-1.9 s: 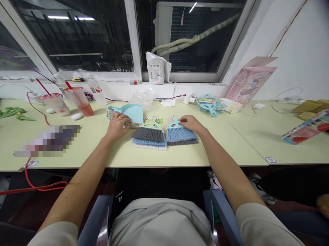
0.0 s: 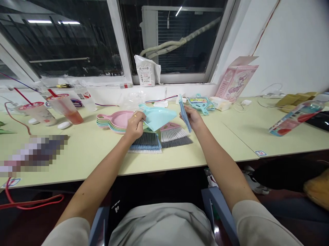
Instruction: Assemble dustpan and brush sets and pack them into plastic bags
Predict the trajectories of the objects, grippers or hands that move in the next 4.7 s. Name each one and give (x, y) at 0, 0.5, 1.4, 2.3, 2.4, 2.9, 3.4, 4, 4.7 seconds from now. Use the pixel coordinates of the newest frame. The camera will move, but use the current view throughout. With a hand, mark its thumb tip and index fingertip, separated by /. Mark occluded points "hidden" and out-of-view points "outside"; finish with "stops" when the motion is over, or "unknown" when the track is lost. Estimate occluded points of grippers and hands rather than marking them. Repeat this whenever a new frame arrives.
light blue dustpan: (157, 117) (158, 124) (158, 133) (158, 132) (158, 132) (155, 128) (154, 127) (154, 127) (156, 129)
light blue hand brush: (185, 115) (179, 115) (167, 131) (157, 130) (157, 130) (154, 126) (153, 125) (153, 125) (156, 127)
left hand: (141, 121)/(145, 122) (144, 125)/(146, 127) (153, 127)/(152, 130) (153, 120)/(151, 118) (152, 119)/(151, 118) (148, 117)/(146, 116) (147, 117)/(145, 115) (146, 117)/(144, 115) (150, 119)/(148, 117)
right hand: (180, 106)/(181, 108) (180, 106)/(181, 108) (165, 117)/(166, 121) (168, 115)/(171, 119) (168, 117)/(171, 120) (167, 120)/(172, 121) (169, 117)/(169, 116) (169, 118)/(169, 120) (168, 125)/(173, 120)

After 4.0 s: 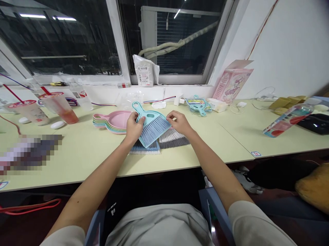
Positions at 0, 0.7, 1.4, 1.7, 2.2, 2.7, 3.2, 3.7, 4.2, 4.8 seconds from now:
light blue dustpan: (152, 127) (155, 129) (159, 139) (159, 139) (167, 118) (175, 113) (173, 114) (172, 115) stops
light blue hand brush: (151, 125) (154, 128) (159, 137) (159, 137) (167, 118) (176, 112) (174, 113) (173, 115) stops
yellow printed label card: hidden hidden hidden hidden hidden (147, 122) (147, 122) (147, 122) (145, 120) (162, 115)
left hand: (145, 118)/(143, 116) (149, 119)/(147, 118) (159, 126)/(155, 126) (159, 126)/(156, 126) (150, 118)/(150, 116) (131, 116)/(136, 116) (138, 125)/(141, 122) (139, 120)/(140, 119) (140, 117)/(140, 117) (154, 107)/(156, 109)
right hand: (168, 119)/(168, 120) (167, 126)/(172, 121) (159, 125)/(164, 129) (160, 126)/(165, 128) (174, 109)/(176, 114) (185, 110)/(185, 111) (183, 110)/(183, 111) (182, 111)/(181, 113) (182, 111)/(181, 112) (178, 112)/(177, 113)

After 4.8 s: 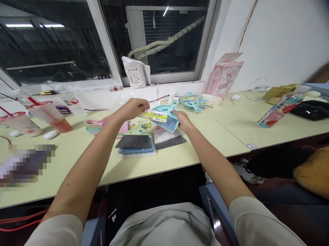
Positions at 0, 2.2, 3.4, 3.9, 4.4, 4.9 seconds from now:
light blue dustpan: (165, 117) (161, 119) (184, 105) (161, 115) (159, 117) (152, 116)
light blue hand brush: (167, 115) (163, 115) (187, 102) (163, 112) (161, 114) (155, 113)
yellow printed label card: (155, 115) (160, 121) (181, 107) (159, 116) (157, 118) (149, 118)
clear plastic bag: hidden hidden (156, 124) (150, 127) stops
right hand: (172, 111)/(171, 112) (169, 114)/(168, 114) (193, 104)/(194, 104) (170, 112)/(169, 112) (168, 114)/(167, 113) (161, 114)/(160, 113)

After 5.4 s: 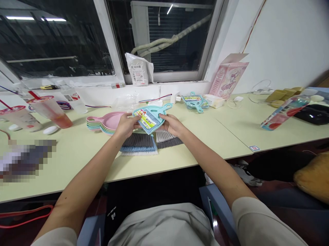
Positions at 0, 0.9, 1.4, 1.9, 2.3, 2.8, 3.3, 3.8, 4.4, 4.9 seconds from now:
light blue dustpan: (150, 119) (147, 113) (144, 112) (144, 116) (143, 116) (143, 117) (143, 116) (148, 118) (153, 118) (154, 119)
light blue hand brush: (153, 115) (151, 111) (148, 110) (148, 114) (147, 114) (148, 116) (147, 115) (152, 116) (157, 116) (159, 117)
yellow printed label card: (147, 120) (143, 113) (139, 113) (139, 116) (138, 116) (139, 117) (138, 116) (143, 118) (149, 119) (149, 120)
clear plastic bag: (155, 127) (157, 126) (156, 125) (170, 112) (174, 109) (170, 115) (169, 115) (166, 119) (164, 120) (161, 119)
left hand: (142, 116)/(136, 113) (137, 115)/(140, 111) (134, 114)/(136, 111) (134, 117)/(136, 114) (134, 116)/(134, 113) (135, 117)/(135, 114) (133, 117)/(133, 115) (137, 119)/(136, 117) (142, 119)/(142, 119) (143, 119)/(143, 116)
right hand: (158, 115)/(158, 115) (170, 107)/(169, 113) (165, 123)/(171, 124) (180, 108)/(182, 109) (187, 103)/(191, 106) (182, 107)/(185, 110) (180, 108)/(183, 112) (177, 109)/(180, 111) (172, 111)/(171, 110) (172, 111)/(172, 110)

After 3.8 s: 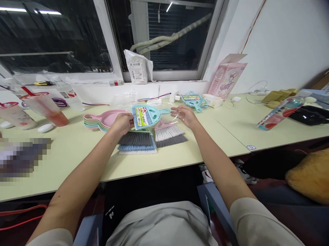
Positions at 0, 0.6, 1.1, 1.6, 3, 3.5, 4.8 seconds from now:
light blue dustpan: (147, 117) (152, 117) (153, 118) (159, 117) (173, 128) (175, 130) (178, 133)
light blue hand brush: (152, 115) (157, 115) (158, 116) (163, 116) (176, 129) (177, 132) (180, 135)
yellow printed label card: (142, 117) (148, 118) (149, 118) (153, 117) (168, 126) (170, 127) (173, 129)
clear plastic bag: (166, 118) (164, 119) (160, 118) (159, 118) (173, 129) (175, 131) (177, 135)
left hand: (137, 117)/(136, 115) (141, 118)/(141, 117) (143, 118)/(142, 115) (140, 118)/(138, 115) (160, 118)/(165, 116) (165, 121)/(168, 118) (165, 133)/(166, 135)
right hand: (176, 108)/(179, 110) (171, 110)/(171, 109) (171, 110)/(172, 109) (178, 113)/(177, 107) (189, 129)/(190, 125) (172, 119)/(170, 111) (175, 118)/(179, 120)

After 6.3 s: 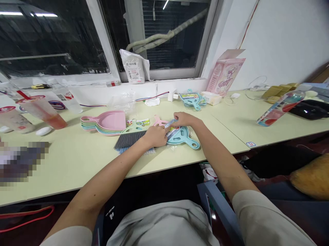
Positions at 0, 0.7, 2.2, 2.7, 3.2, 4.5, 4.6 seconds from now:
light blue dustpan: (178, 135) (178, 135) (177, 133) (177, 133) (178, 132) (182, 127) (181, 127)
light blue hand brush: (180, 136) (180, 137) (179, 135) (179, 135) (180, 134) (185, 130) (185, 129)
clear plastic bag: (177, 136) (177, 137) (177, 135) (177, 134) (178, 133) (182, 129) (181, 129)
left hand: (165, 136)/(171, 127) (165, 136)/(170, 128) (165, 137)/(169, 128) (164, 137)/(168, 128) (164, 135)/(166, 130) (164, 131)/(165, 132) (165, 131)/(165, 133)
right hand: (172, 126)/(177, 120) (174, 125)/(176, 122) (175, 120)/(176, 118) (174, 119)/(176, 118) (174, 120)/(178, 119) (179, 115)/(182, 115) (178, 116)/(182, 115)

